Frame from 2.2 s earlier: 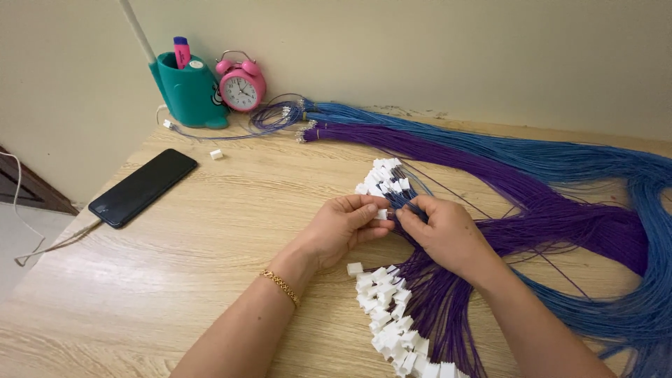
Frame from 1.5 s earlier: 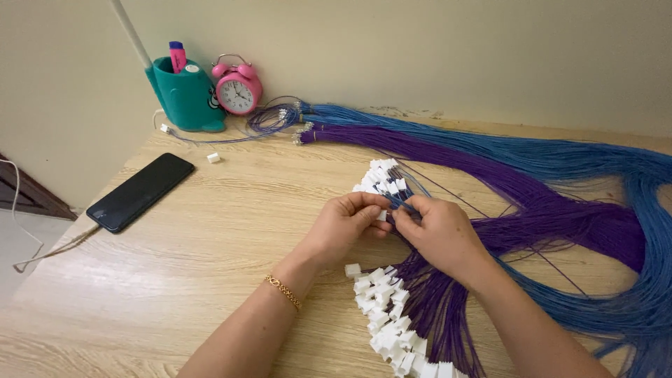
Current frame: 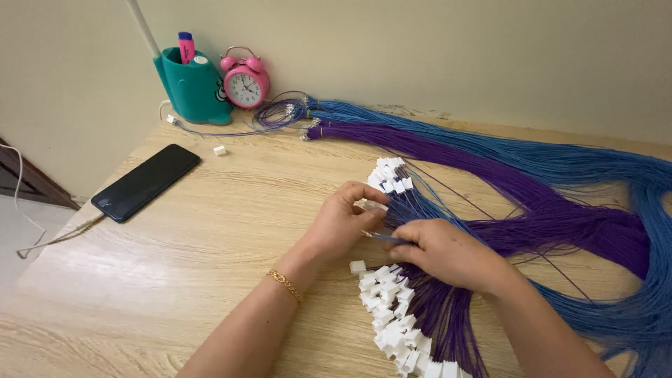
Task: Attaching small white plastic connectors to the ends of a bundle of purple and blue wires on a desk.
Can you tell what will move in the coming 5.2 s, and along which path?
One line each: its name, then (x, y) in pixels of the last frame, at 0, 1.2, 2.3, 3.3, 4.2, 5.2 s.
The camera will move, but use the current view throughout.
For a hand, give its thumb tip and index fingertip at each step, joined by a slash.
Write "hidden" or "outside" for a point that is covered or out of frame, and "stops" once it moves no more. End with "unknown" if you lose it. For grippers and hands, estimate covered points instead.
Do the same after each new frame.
small bunch of blue wires: (393, 239) (402, 206) (401, 218) (418, 210) stops
right hand: (396, 254)/(390, 249) (407, 210)/(401, 213) (403, 221)/(402, 227) (405, 216)/(408, 217) (409, 220)/(413, 222) (409, 218)/(413, 220)

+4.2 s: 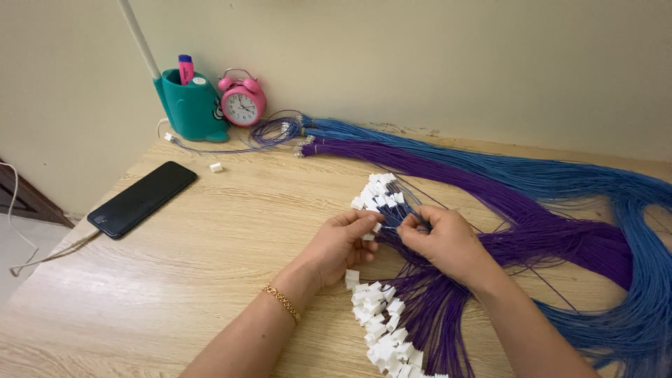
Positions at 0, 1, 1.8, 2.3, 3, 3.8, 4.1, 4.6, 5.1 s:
small white plastic connector: (369, 237) (370, 237) (370, 237) (370, 238) (370, 240) (372, 214) (364, 215) hidden hidden
small bunch of blue wires: (412, 226) (408, 227) (409, 228) (409, 228) (407, 227) (402, 228) (391, 230) (393, 221) (394, 223)
right hand: (399, 235)/(403, 236) (400, 233)/(403, 235) (399, 234)/(400, 236) (399, 232)/(401, 232) (395, 231)/(398, 230) (404, 205)/(398, 211) (391, 220)/(390, 214) (392, 226)/(388, 231) (394, 228)/(391, 229)

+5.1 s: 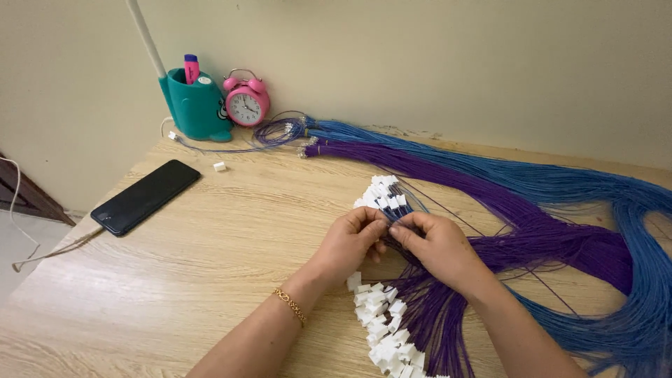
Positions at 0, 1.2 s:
left hand: (382, 223)/(386, 224) (374, 229)/(374, 201)

